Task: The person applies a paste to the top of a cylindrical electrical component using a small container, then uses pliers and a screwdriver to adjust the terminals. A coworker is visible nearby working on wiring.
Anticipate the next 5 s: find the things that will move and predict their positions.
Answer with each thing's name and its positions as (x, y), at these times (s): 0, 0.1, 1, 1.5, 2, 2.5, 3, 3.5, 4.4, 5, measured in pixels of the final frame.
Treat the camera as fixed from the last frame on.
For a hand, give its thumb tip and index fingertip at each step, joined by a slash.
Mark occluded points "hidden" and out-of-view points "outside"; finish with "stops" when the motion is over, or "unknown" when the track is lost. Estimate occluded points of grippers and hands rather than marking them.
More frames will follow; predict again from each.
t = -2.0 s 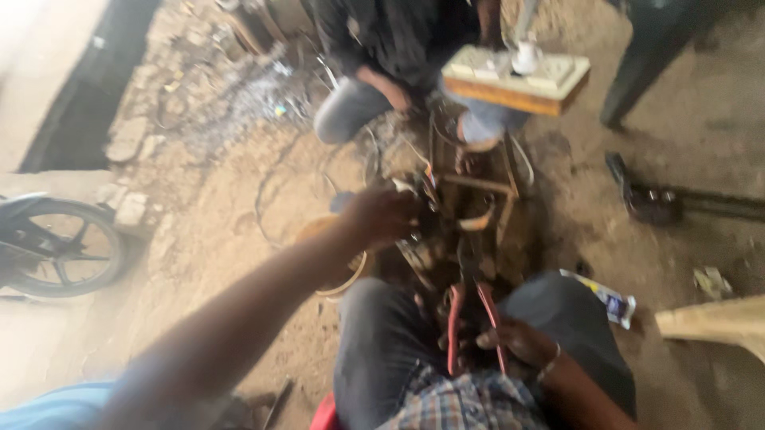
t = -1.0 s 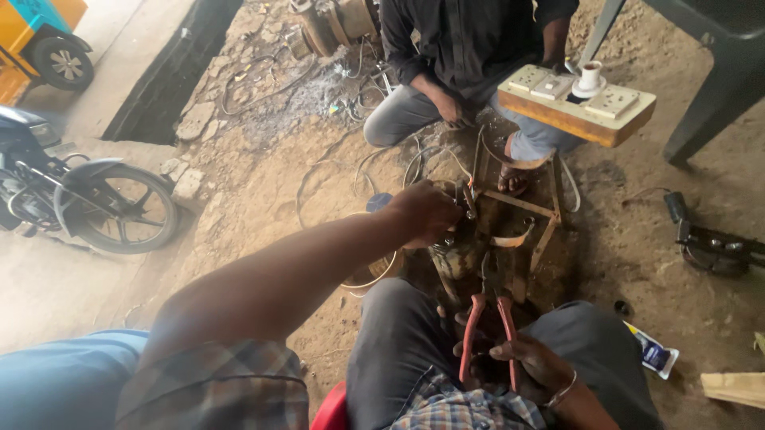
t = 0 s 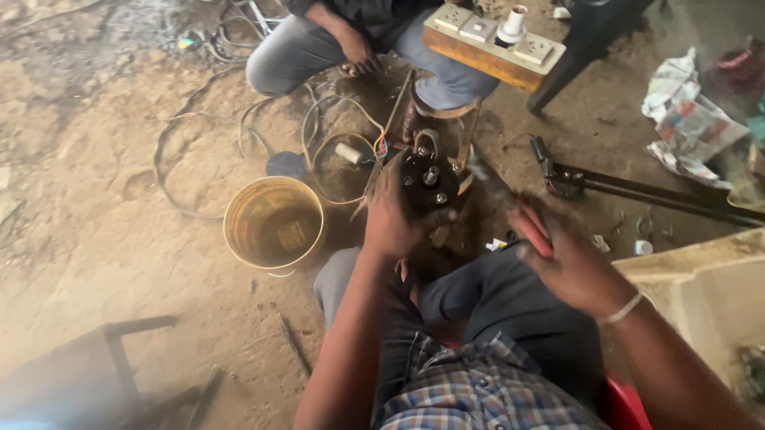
red-handled pliers: (512, 205) (498, 197) (466, 201) (478, 186) (462, 157) (481, 167) (486, 189) (479, 159) (488, 190) (493, 188)
cylindrical pump motor with black top: (424, 191) (423, 193) (409, 199) (409, 195) (413, 190) (418, 187) stops
right hand: (521, 253)/(526, 196) (521, 244)/(529, 182) (485, 242)/(516, 194) (520, 215)/(512, 159) (495, 145)/(465, 109) (506, 182)/(498, 130) (527, 228)/(522, 156) (510, 160)/(491, 110) (516, 234)/(527, 170) (536, 225)/(525, 158)

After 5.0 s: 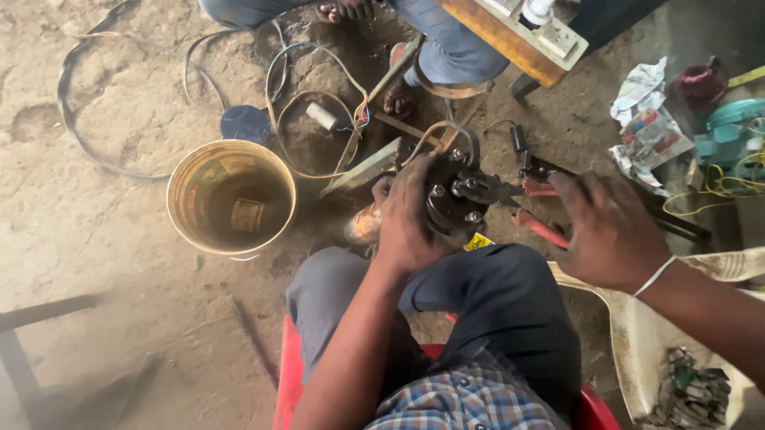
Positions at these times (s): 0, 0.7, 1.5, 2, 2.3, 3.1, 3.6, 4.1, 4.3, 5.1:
red-handled pliers: (512, 199) (514, 184) (514, 179) (518, 175) (523, 178) (519, 163) (526, 184) (537, 181) (578, 194) (522, 269)
left hand: (473, 229)/(431, 155) (471, 228)/(433, 154) (478, 225)/(436, 151) (478, 229)/(436, 152) (476, 230)/(437, 154) (480, 228)/(439, 154) (483, 228)/(439, 154) (481, 229)/(441, 153) (483, 232)/(437, 152) (439, 240)/(418, 201)
right hand: (553, 246)/(556, 173) (542, 205)/(543, 147) (537, 199)/(538, 149) (544, 196)/(541, 131) (560, 207)/(556, 138) (539, 176)/(534, 127) (564, 213)/(556, 146) (566, 221)/(566, 148) (561, 236)/(568, 187) (522, 271)/(505, 284)

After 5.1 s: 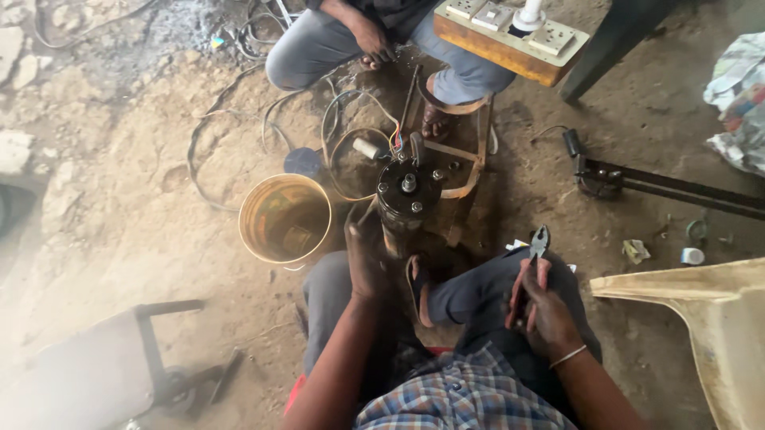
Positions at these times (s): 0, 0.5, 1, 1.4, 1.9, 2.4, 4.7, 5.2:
red-handled pliers: (531, 270) (523, 265) (525, 264) (526, 264) (584, 278) (738, 381) hidden hidden
cylindrical pump motor with black top: (406, 201) (398, 202) (401, 200) (402, 198) hidden hidden (368, 238) (368, 238)
left hand: (398, 233)/(378, 201) (367, 222)/(375, 204) (367, 220)/(377, 205) (366, 219)/(377, 205) (353, 222)/(375, 215) (396, 216)/(409, 202) (207, 302)/(208, 289) (209, 304)/(207, 289)
right hand: (530, 271)/(514, 286) (525, 262)/(511, 276) (525, 261)/(513, 265) (526, 262)/(517, 266) (603, 293)/(587, 297) (724, 374)/(760, 381) unknown

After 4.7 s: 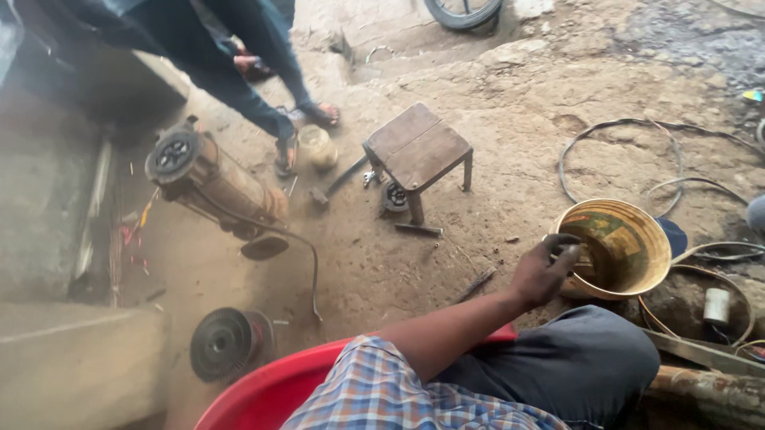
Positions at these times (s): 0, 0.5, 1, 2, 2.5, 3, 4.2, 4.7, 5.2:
cylindrical pump motor with black top: (708, 397) (708, 397) (708, 397) (708, 397) outside outside outside outside outside
left hand: (576, 249)/(573, 240) (576, 252)/(574, 240) (608, 291)/(608, 292) outside outside outside outside outside outside

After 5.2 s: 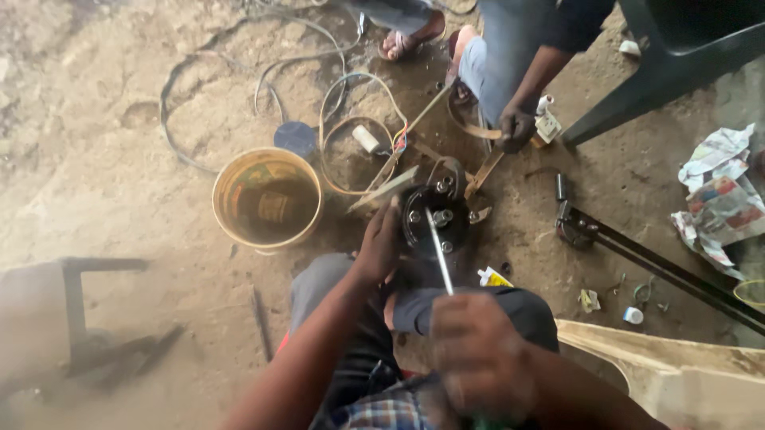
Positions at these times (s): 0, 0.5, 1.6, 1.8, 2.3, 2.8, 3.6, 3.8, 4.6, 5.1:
green-handled screwdriver: (454, 305) (492, 296) (535, 296) (541, 288) (541, 282) (552, 299) (544, 315) (496, 257) (604, 314) (526, 312)
left hand: (393, 202)/(410, 191) (396, 201)/(414, 188) (392, 198)/(411, 185) (391, 201)/(406, 189) (391, 199)/(407, 187) (400, 194)/(418, 185) (399, 195)/(420, 189) (402, 196)/(422, 189) (456, 163)/(444, 161) (425, 157)/(414, 156)
right hand: (422, 329)/(458, 318) (451, 311)/(481, 314) (513, 300)/(524, 312) (533, 317)/(546, 324) (536, 310)/(549, 317) (521, 307)/(532, 311) (518, 332)/(527, 329) (496, 282)/(505, 281) (658, 409)/(625, 371) (533, 384)/(537, 369)

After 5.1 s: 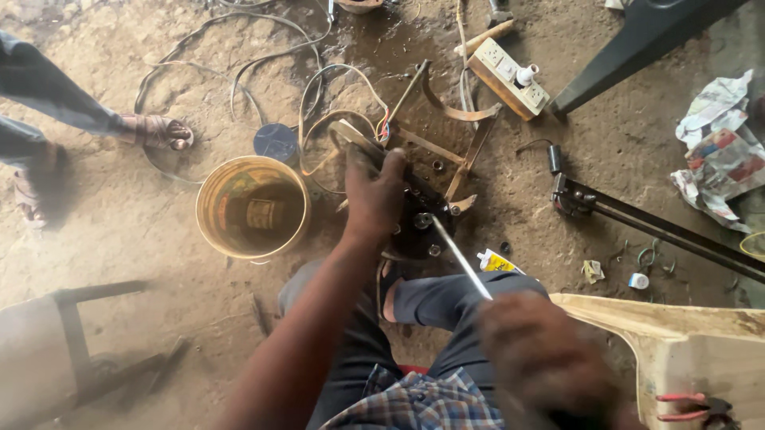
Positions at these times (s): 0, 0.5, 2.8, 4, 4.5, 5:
cylindrical pump motor with black top: (417, 225) (419, 228) (439, 237) hidden (472, 319) (468, 286)
green-handled screwdriver: (502, 317) (517, 322) (578, 246) (507, 338) (581, 374) (629, 396)
left hand: (397, 152)/(386, 152) (386, 167)/(382, 161) (409, 237)/(390, 224) (483, 252)/(475, 243) (477, 248)/(464, 237) (462, 229)/(457, 226)
right hand: (512, 396)/(518, 376) (503, 387)/(517, 381) (601, 264)/(579, 268) (501, 343)/(517, 328) (681, 399)/(673, 390) (652, 378)/(632, 370)

